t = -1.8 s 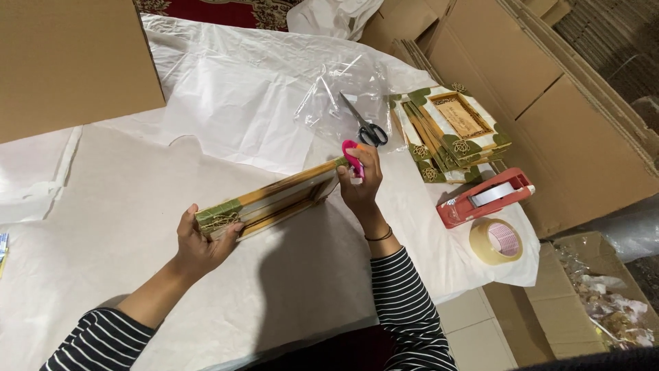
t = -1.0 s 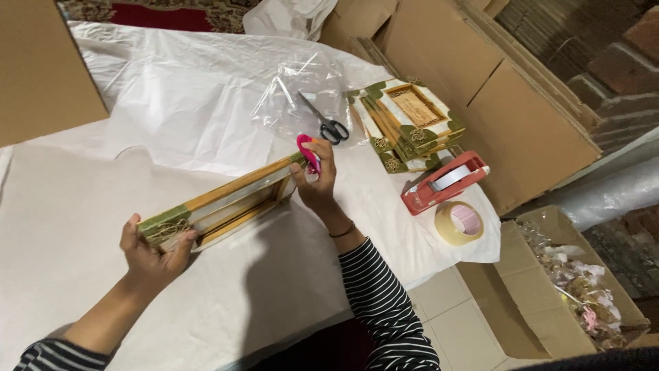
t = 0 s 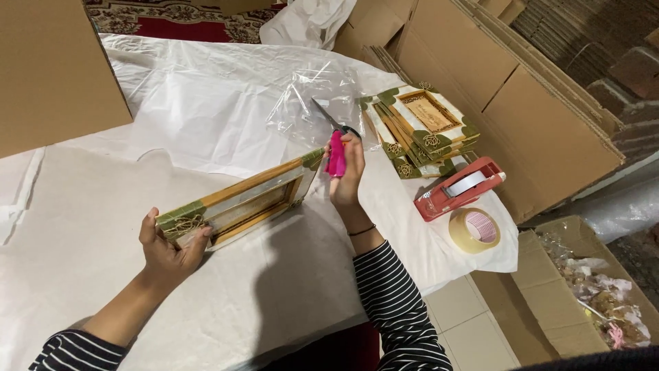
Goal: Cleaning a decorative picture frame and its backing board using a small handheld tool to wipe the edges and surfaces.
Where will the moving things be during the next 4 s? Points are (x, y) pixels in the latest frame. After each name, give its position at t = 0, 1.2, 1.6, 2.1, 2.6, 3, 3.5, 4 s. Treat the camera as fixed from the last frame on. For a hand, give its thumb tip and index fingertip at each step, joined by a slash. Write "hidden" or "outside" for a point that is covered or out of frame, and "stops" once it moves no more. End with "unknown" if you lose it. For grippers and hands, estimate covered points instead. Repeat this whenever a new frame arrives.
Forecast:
green and white decorative picture frame: (247, 203) (241, 169) (228, 195) (245, 187) (255, 207) (268, 218) (266, 220) (259, 219)
pink and orange wiping cloth: (336, 155) (313, 217) (228, 258) (272, 216) (312, 177) (335, 211) (318, 314) (329, 313)
left hand: (208, 233)/(162, 217) (172, 209)/(154, 159) (209, 216)/(185, 174) (205, 230)/(193, 180) (213, 246)/(213, 220) (231, 250)/(217, 239) (225, 233)/(212, 218) (225, 229)/(208, 212)
right hand: (352, 146)/(341, 140) (289, 211)/(301, 211) (221, 261)/(229, 267) (250, 235)/(232, 225) (316, 179)/(317, 167) (330, 217)/(336, 206) (307, 300)/(325, 324) (335, 312)/(330, 301)

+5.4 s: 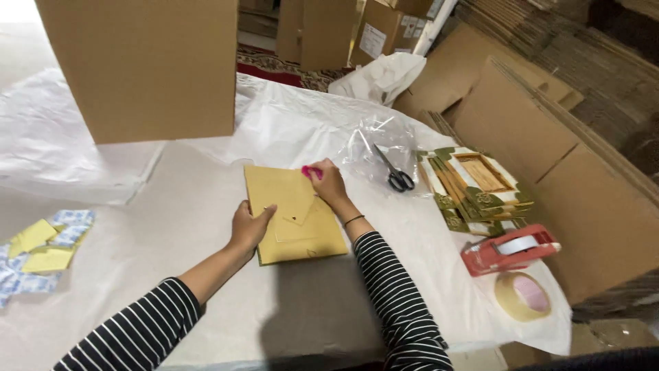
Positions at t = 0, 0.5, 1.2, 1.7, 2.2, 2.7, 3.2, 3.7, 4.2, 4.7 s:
green and white decorative picture frame: (291, 214) (292, 211) (293, 212) (293, 210) (292, 201) (292, 205) (312, 180) (358, 213) (347, 208) (341, 218)
pink and orange wiping cloth: (311, 172) (335, 154) (280, 194) (280, 199) (277, 226) (283, 234) (356, 188) (421, 174) (392, 158) (391, 155)
left hand: (276, 206)/(263, 210) (262, 197)/(262, 206) (260, 205)/(261, 204) (263, 207)/(262, 204) (269, 208)/(262, 201) (274, 208)/(263, 201) (284, 204)/(270, 174) (382, 190)/(355, 193) (368, 169)/(356, 169) (364, 186)/(364, 162)
right hand: (309, 171)/(308, 167) (338, 143)/(333, 134) (287, 199)/(270, 195) (275, 207)/(272, 199) (279, 233)/(273, 228) (283, 268)/(278, 237) (343, 207)/(358, 199) (389, 201)/(416, 165) (383, 166)/(393, 144) (388, 155)/(379, 137)

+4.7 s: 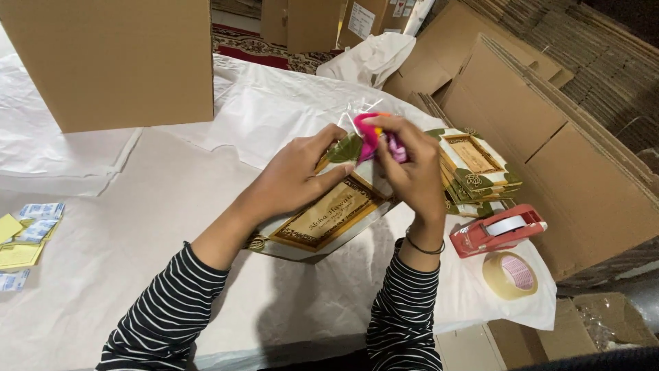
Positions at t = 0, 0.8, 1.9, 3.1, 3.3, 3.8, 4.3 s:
green and white decorative picture frame: (324, 206) (320, 202) (319, 138) (333, 135) (331, 135) (335, 142) (327, 166)
pink and orange wiping cloth: (377, 136) (359, 142) (430, 112) (459, 136) (453, 146) (464, 122) (459, 126)
left hand: (348, 171)/(349, 144) (347, 153)/(342, 150) (277, 100)/(276, 94) (303, 179)/(309, 182) (307, 178)/(308, 183) (291, 183)/(307, 177) (299, 102)/(300, 101)
right hand: (374, 137)/(364, 117) (355, 136)/(352, 125) (422, 113)/(433, 91) (455, 130)/(465, 121) (445, 145)/(463, 130) (465, 114)/(467, 101) (455, 119)/(460, 105)

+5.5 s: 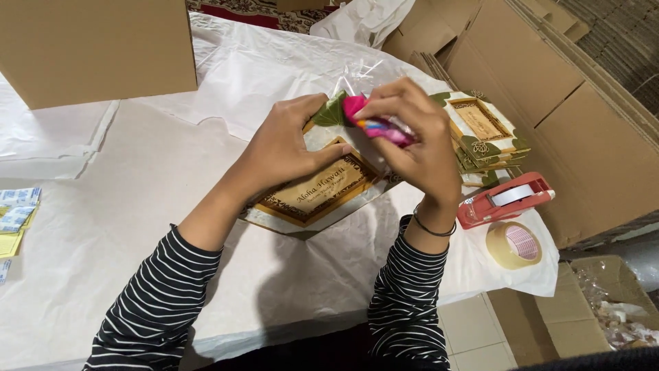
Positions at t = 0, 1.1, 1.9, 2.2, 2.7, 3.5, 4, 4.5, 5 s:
green and white decorative picture frame: (319, 180) (309, 173) (300, 168) (301, 169) (304, 166) (309, 153) (312, 154) (301, 157) (305, 156)
pink and orange wiping cloth: (371, 117) (331, 122) (317, 125) (315, 130) (321, 146) (296, 174) (254, 199) (356, 103) (340, 109)
left hand: (356, 147)/(339, 121) (307, 106)/(316, 118) (283, 64)/(305, 116) (284, 67)/(305, 116) (294, 70)/(315, 106) (293, 72)/(316, 99) (297, 75)/(316, 98) (302, 89)/(309, 85) (317, 126)/(314, 103)
right hand: (371, 126)/(360, 110) (327, 130)/(320, 115) (318, 128)/(313, 114) (317, 134)/(310, 119) (332, 145)/(306, 138) (289, 181)/(272, 165) (251, 178)/(255, 186) (351, 101)/(346, 91) (348, 110)/(329, 97)

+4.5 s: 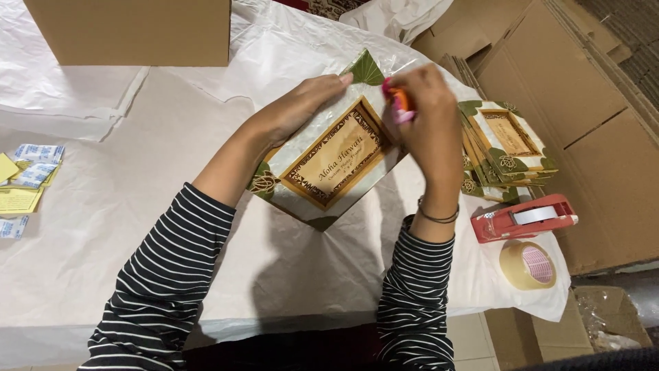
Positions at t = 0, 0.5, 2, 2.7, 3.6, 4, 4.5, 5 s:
green and white decorative picture frame: (332, 149) (335, 149) (331, 70) (334, 107) (314, 74) (296, 73) (309, 111) (312, 119)
pink and orange wiping cloth: (397, 101) (380, 106) (332, 124) (323, 124) (330, 143) (358, 140) (405, 98) (433, 94)
left hand: (348, 80)/(349, 75) (352, 119)/(352, 96) (289, 18)/(267, 11) (324, 58)/(304, 40) (264, 26)/outside (254, 24)/(229, 16) (295, 60)/(285, 33) (308, 86)/(314, 41)
right hand: (393, 98)/(389, 87) (387, 108)/(371, 92) (345, 132)/(328, 123) (332, 133)/(325, 137) (335, 143)/(315, 136) (359, 144)/(353, 134) (408, 101)/(404, 86) (429, 86)/(411, 75)

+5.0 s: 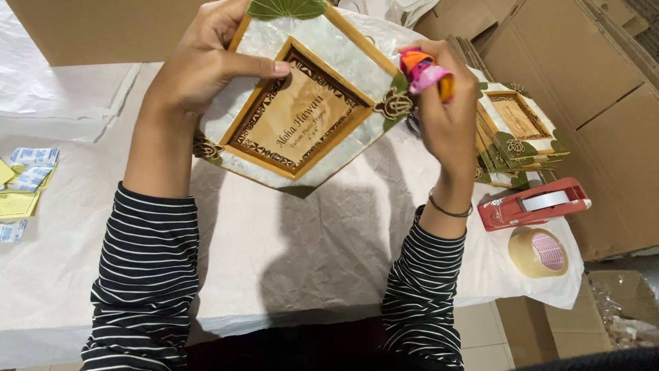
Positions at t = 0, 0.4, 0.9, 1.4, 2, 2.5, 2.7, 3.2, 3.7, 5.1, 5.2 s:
green and white decorative picture frame: (297, 108) (302, 117) (271, 149) (260, 166) (254, 166) (253, 154) (252, 152) (243, 146) (241, 146) (237, 153) (239, 153)
pink and orange wiping cloth: (425, 74) (408, 99) (373, 185) (265, 164) (287, 107) (194, 246) (234, 218) (257, 166) (283, 216) (300, 129) (316, 115)
left hand: (290, 73)/(293, 23) (309, 70)/(308, 22) (260, 42)/(283, 80) (256, 67)/(308, 90) (260, 67)/(321, 95) (248, 70)/(302, 113) (245, 70)/(300, 113) (224, 47)/(291, 96) (222, 49)/(281, 102) (223, 48)/(290, 98) (224, 44)/(285, 96)
right hand: (421, 66)/(401, 55) (382, 85)/(389, 102) (357, 161)/(350, 148) (271, 172)/(266, 152) (316, 117)/(302, 108) (199, 236)/(200, 248) (263, 208)/(222, 225) (256, 162)/(250, 139) (269, 230)/(286, 238) (290, 130)/(300, 128) (306, 113)/(316, 110)

